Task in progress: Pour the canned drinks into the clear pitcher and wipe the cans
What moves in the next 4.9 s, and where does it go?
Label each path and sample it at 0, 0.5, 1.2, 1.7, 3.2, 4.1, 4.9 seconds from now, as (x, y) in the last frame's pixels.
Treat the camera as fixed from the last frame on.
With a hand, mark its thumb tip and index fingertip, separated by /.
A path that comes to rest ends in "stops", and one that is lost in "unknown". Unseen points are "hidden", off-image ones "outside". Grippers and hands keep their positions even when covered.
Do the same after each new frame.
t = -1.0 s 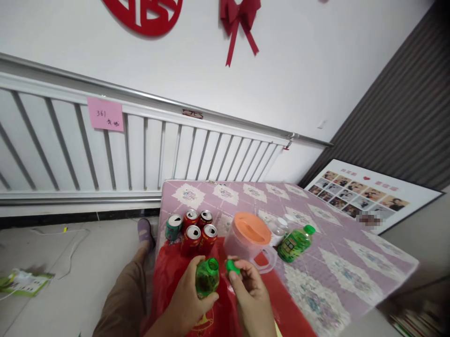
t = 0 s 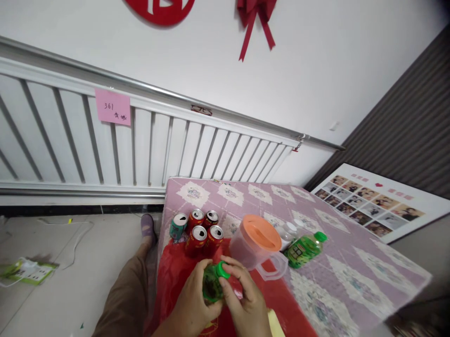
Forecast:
right hand: (225, 279)/(221, 269) (224, 277)/(212, 266) (218, 274)/(223, 278) (215, 274)/(222, 262) (223, 277)/(218, 267) (224, 280)/(217, 270) (221, 276)/(217, 265)

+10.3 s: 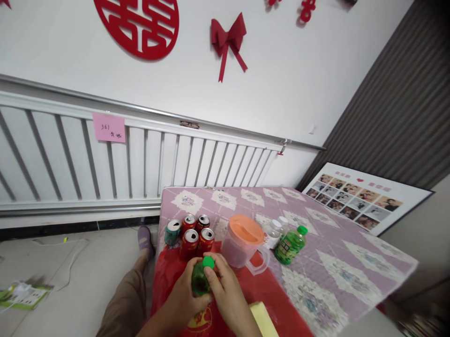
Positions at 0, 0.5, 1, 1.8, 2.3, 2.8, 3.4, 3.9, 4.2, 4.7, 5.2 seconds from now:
green tea bottle: (200, 282) (202, 300) (204, 303) (205, 302) (202, 300) stops
green bottle cap: (208, 263) (210, 264) (213, 270) (212, 271) (209, 265) (212, 272) (210, 267) (211, 268) (209, 267) (210, 267) (207, 265)
left hand: (206, 296)/(205, 260) (204, 265)/(218, 263) (205, 270)/(221, 274) (205, 272)/(219, 280) (212, 273)/(206, 262) (210, 272)/(226, 281) (208, 275)/(212, 270) (208, 279)/(219, 263) (208, 275)/(210, 269) (208, 276)/(214, 268) (191, 293)/(199, 253)
right hand: (208, 267)/(203, 256) (207, 268)/(202, 257) (204, 279)/(204, 260) (203, 279)/(203, 262) (203, 276)/(203, 262) (203, 279)/(203, 263) (202, 277)/(203, 262) (202, 276)/(204, 262) (202, 277)/(202, 263) (201, 276)/(203, 261) (204, 281)/(207, 260)

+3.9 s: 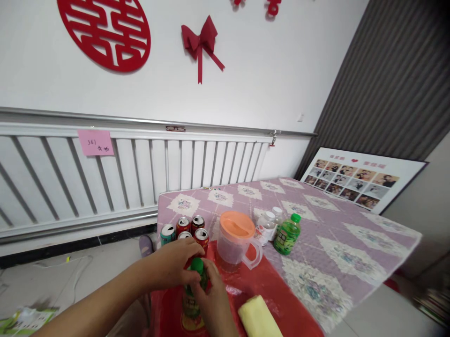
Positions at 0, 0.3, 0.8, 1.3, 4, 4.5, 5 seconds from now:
folded yellow cloth: (259, 318) (259, 318) (259, 318) (259, 318) (192, 264) (204, 294) (221, 302)
left hand: (195, 277)/(205, 260) (196, 273)/(198, 267) (195, 274)/(202, 266) (182, 294)/(190, 254) unknown
right hand: (192, 275)/(194, 261) (192, 276)/(192, 263) (191, 276)/(194, 260) (195, 280)/(197, 259) (201, 265)/(193, 262) (212, 305)/(207, 303) (230, 313)/(228, 291)

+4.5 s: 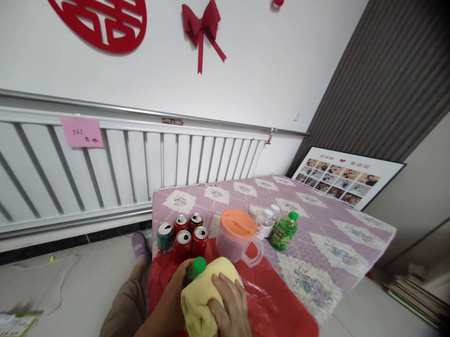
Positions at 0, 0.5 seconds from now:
folded yellow cloth: (208, 298) (225, 304)
right hand: (216, 308)/(210, 306) (234, 314)/(231, 292)

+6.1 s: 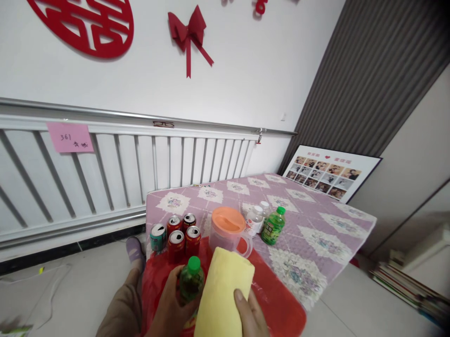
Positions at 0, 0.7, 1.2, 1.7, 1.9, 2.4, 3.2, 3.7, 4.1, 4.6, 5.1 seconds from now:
folded yellow cloth: hidden (216, 303) (217, 297) (221, 299) (221, 292) (214, 303) (212, 301) (220, 293) (213, 299) (218, 292) (211, 303)
left hand: (198, 293)/(187, 268) (190, 301)/(190, 263) (192, 291)/(186, 263) (187, 290)/(190, 256) (190, 290)/(185, 258) (183, 290)/(186, 260) (182, 292)/(187, 260) (184, 291)/(184, 262) (182, 293)/(190, 262) (187, 292)/(184, 263) (180, 295)/(188, 261)

